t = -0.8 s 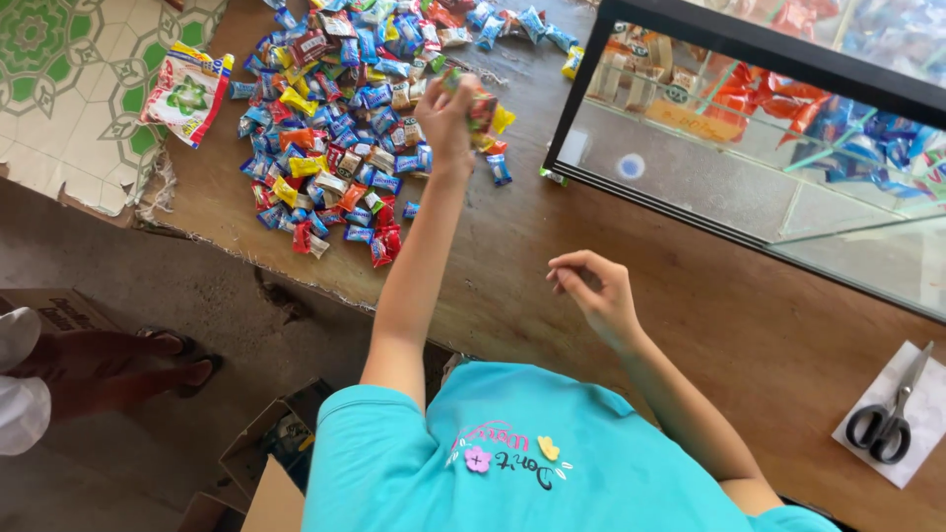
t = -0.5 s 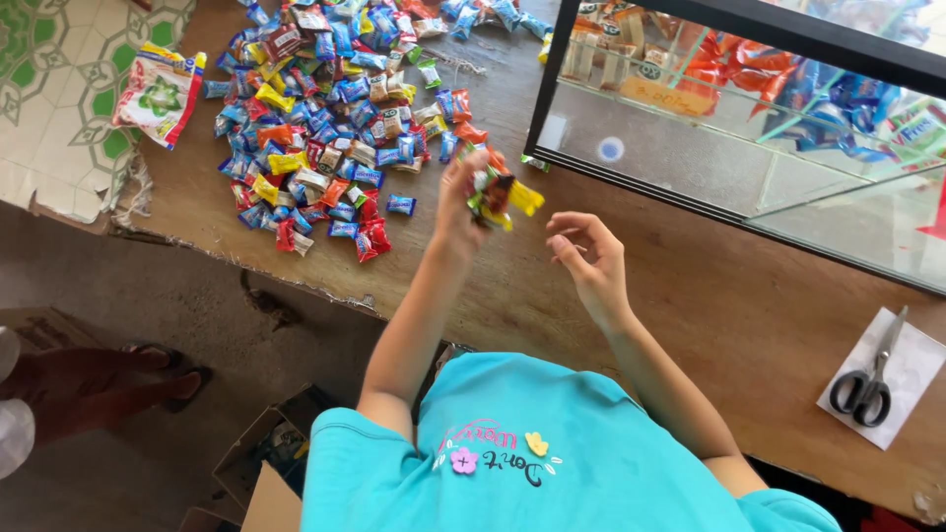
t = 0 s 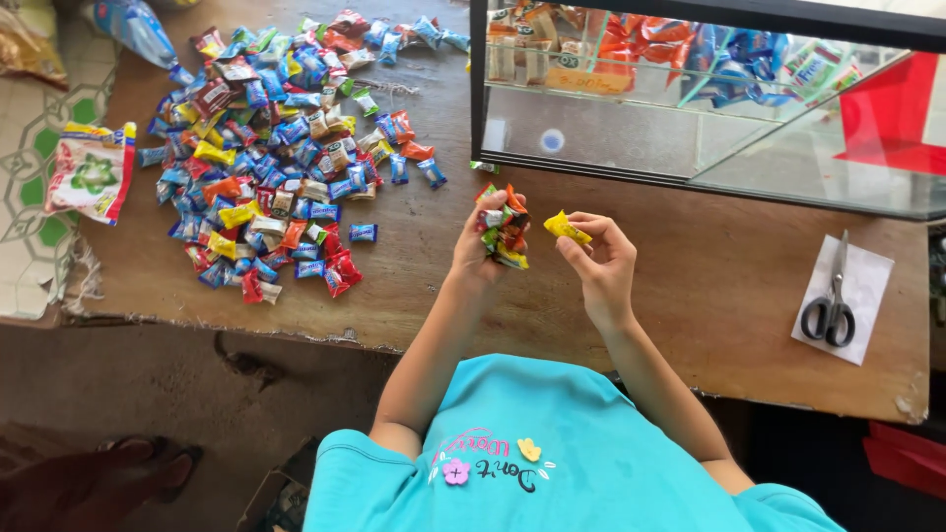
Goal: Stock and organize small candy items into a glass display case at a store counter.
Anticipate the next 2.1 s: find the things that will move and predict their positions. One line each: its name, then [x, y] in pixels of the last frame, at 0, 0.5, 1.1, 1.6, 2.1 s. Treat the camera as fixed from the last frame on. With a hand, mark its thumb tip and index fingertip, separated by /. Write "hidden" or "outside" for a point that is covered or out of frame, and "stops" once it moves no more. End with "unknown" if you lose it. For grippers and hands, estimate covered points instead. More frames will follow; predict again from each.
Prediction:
handful of assorted wrapped candies: [503, 225] [484, 198] [441, 211] [447, 217] [479, 218]
yellow wrapped candy: [566, 228] [541, 226] [614, 21] hidden hidden
yellow wrapped candy: [511, 257] [498, 238] [548, 1] hidden hidden
left hand: [502, 194]/[517, 199] [480, 164]/[501, 166] [436, 177]/[453, 182] [445, 185]/[457, 186] [477, 181]/[500, 184]
right hand: [564, 240]/[571, 229] [522, 248]/[525, 234] [587, 18]/[591, 40] outside [517, 221]/[514, 182]

